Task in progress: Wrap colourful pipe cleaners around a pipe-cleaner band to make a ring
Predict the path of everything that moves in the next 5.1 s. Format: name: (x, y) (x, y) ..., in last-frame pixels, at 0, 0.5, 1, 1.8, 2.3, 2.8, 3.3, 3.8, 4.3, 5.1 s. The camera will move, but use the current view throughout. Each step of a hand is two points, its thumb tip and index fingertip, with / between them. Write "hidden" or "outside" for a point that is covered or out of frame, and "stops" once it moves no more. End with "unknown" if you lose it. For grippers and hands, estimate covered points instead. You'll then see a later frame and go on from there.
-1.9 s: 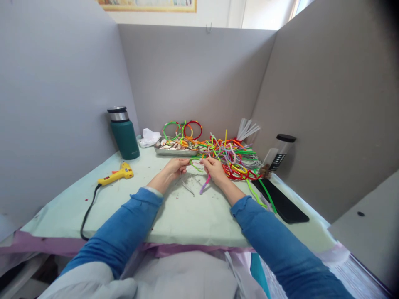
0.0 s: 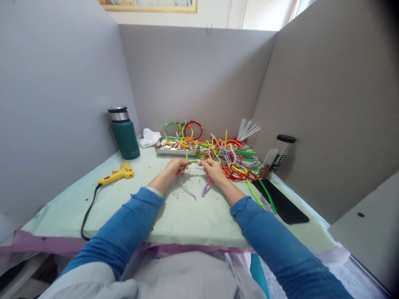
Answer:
left hand: (192, 161)/(189, 164) (191, 162)/(190, 159) (189, 161)/(193, 157) (187, 162)/(190, 161) (190, 161)/(190, 162) (190, 161)/(189, 164) (191, 163)/(189, 167) (192, 162)/(190, 166) (192, 164)/(194, 166) (191, 162)/(190, 165)

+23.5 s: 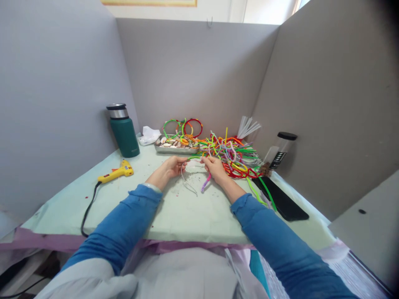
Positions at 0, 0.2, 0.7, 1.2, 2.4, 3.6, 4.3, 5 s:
right hand: (202, 157)/(201, 164) (203, 157)/(201, 163) (202, 157)/(201, 163) (203, 156)/(202, 162) (201, 158)/(201, 164) (201, 157)/(200, 163) (201, 158)/(200, 164) (217, 152)/(217, 158)

